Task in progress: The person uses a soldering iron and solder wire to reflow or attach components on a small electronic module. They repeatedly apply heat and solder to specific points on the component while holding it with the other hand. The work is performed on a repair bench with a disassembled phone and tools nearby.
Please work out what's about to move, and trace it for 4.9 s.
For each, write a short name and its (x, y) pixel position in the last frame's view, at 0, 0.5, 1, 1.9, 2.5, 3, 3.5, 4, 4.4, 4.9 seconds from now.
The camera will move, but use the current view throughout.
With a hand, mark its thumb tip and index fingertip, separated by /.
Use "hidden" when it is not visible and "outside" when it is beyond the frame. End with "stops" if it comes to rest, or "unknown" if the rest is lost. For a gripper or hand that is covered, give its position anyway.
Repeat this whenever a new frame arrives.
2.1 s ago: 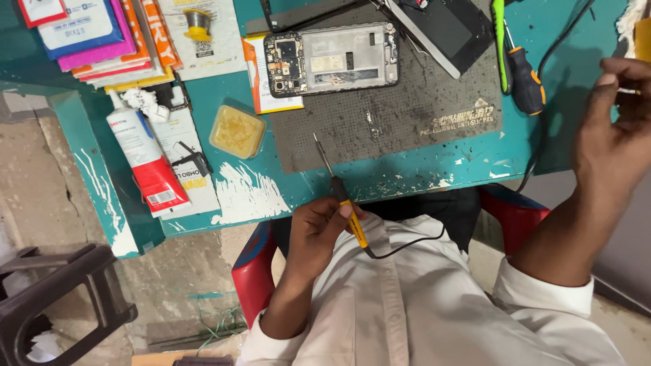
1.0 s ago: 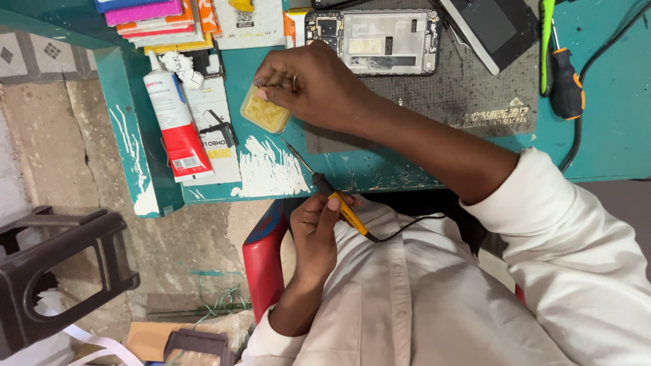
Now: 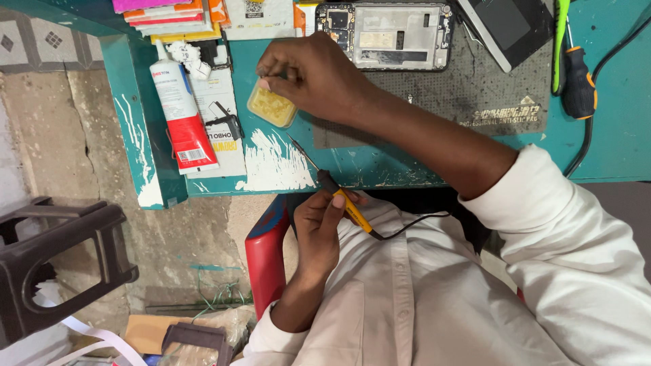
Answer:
yellow-handled soldering iron: (333, 188) (332, 188) (338, 187) (366, 178) (364, 176) (364, 175) (365, 174) (388, 177) (389, 176) (391, 166)
small metal blade: (271, 79) (270, 80) (417, 56) (427, 123) (423, 118) (422, 116) (422, 116) (426, 114) (424, 115) (421, 108)
left hand: (339, 196)/(354, 200) (338, 197)/(354, 199) (347, 195)/(359, 200) (371, 190)/(381, 196) (368, 189)/(379, 195) (369, 189)/(380, 195) (369, 189)/(380, 194) (391, 191)/(400, 199) (393, 191)/(401, 200) (395, 182)/(405, 194)
right hand: (262, 85)/(266, 76) (261, 87)/(265, 77) (412, 72)/(421, 65) (437, 135)/(441, 132) (430, 132)/(434, 129) (430, 128)/(435, 127) (432, 128)/(436, 127) (435, 129)/(440, 125) (434, 130)/(438, 127) (429, 125)/(431, 116)

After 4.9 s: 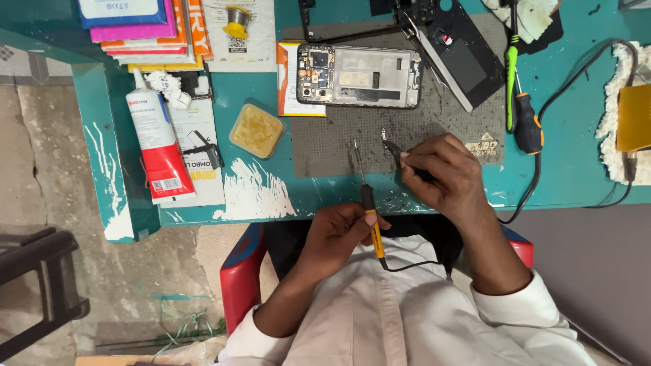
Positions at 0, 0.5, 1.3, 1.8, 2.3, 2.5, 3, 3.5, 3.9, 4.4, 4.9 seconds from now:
yellow-handled soldering iron: (368, 201) (367, 202) (369, 219) (417, 193) (458, 205) (480, 189) (501, 187) (503, 189) (460, 213) (411, 205) (408, 205)
small electronic module: (384, 140) (384, 140) (384, 140) (384, 140) (384, 140) (384, 140) (384, 140) (382, 154) (375, 148) stops
small metal blade: (395, 149) (393, 150) (550, 118) (532, 107) stops
left hand: (373, 217)/(382, 228) (372, 218)/(381, 228) (373, 233)/(384, 240) (416, 211)/(434, 209) (464, 231)/(461, 216) (441, 225)/(440, 200) (384, 155)/(401, 140) (384, 167)/(381, 162) (372, 163)/(371, 154) stops
right hand: (403, 165)/(404, 157) (400, 165)/(403, 158) (558, 136)/(559, 122) (409, 331)/(403, 306) (479, 236)/(486, 203) (504, 217)/(491, 180) (531, 206)/(507, 184) (533, 209)/(506, 180) (448, 202)/(463, 199) (402, 201)/(415, 198) (401, 200)/(411, 199)

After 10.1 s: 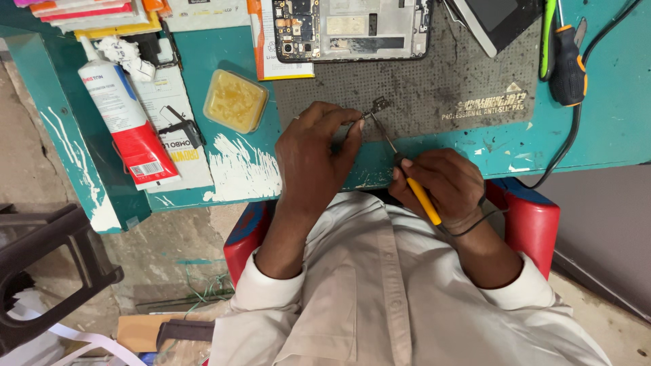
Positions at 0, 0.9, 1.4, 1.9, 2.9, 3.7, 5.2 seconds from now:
yellow-handled soldering iron: (406, 172) (484, 179) (517, 165) (531, 151) (452, 179) (460, 174) (462, 183)
yellow solder wire spool: hidden outside (295, 59) (389, 140) (381, 196) (380, 188) (363, 170)
left hand: (359, 125)/(357, 115) (363, 127)/(363, 112) outside (385, 157)/(379, 124) (402, 199)/(379, 178) (399, 189)/(368, 172) (381, 163)/(347, 160)
right hand: (397, 166)/(409, 165) (472, 174)/(493, 168) (519, 170)/(531, 154) (480, 169)/(520, 136) (417, 186)/(439, 176) (427, 183)/(446, 168) (455, 176)/(464, 176)

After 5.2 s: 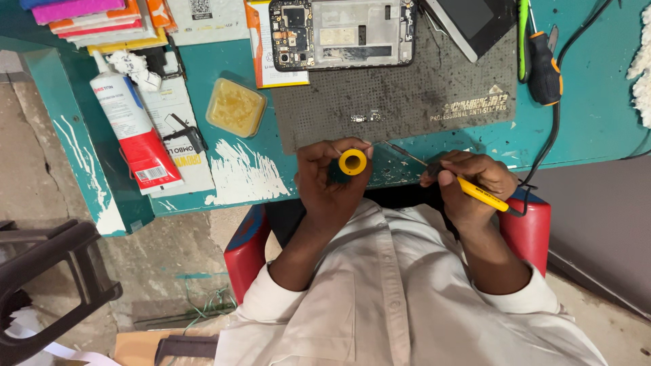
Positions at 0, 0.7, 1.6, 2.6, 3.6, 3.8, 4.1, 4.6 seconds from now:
yellow-handled soldering iron: (448, 175) (448, 174) (488, 160) (530, 200) (453, 172) (454, 172) (457, 174) (455, 186)
small electronic module: (365, 117) (365, 117) (365, 117) (375, 128) (363, 119) (360, 115) (355, 123) (378, 127)
yellow solder wire spool: (352, 163) (351, 163) (312, 129) (299, 104) stops
left hand: (370, 157)/(337, 154) (370, 155)/(337, 153) (331, 122)/(311, 115) (378, 135)/(378, 126) (368, 135)/(382, 75) (370, 137)/(372, 81) (369, 129)/(369, 105) (374, 125)/(372, 115)
right hand: (440, 168)/(449, 169) (440, 167)/(449, 167) (506, 154)/(496, 172) (552, 199)/(533, 203) (452, 168)/(461, 167) (453, 168)/(462, 167) (454, 170)/(463, 169) (446, 183)/(464, 180)

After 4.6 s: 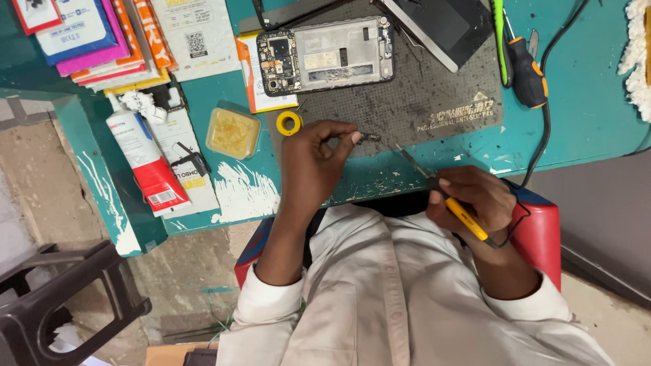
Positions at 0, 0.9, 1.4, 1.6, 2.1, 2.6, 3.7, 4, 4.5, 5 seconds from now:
yellow-handled soldering iron: (440, 191) (423, 184) (434, 178) (435, 181) (417, 185) (414, 184) (411, 181) (402, 181) (403, 186) (403, 190)
small electronic module: (368, 137) (370, 135) (371, 130) (374, 130) (371, 129) (372, 129) (364, 125) (354, 128) (354, 132) (359, 137)
left hand: (357, 137)/(354, 127) (359, 130)/(358, 122) (358, 136)/(355, 130) (363, 146)/(357, 144) (359, 146)/(338, 137) (360, 146)/(336, 145) (353, 141)/(330, 143) (345, 144)/(324, 148) (344, 149)/(322, 149) (347, 151)/(324, 150)
right hand: (432, 189)/(449, 184) (414, 174)/(425, 176) (424, 172)/(441, 175) (423, 177)/(442, 178) (407, 182)/(421, 185) (403, 181)/(416, 180) (402, 174)/(413, 174) (393, 175)/(403, 174) (394, 178)/(405, 180) (395, 187)/(404, 187)

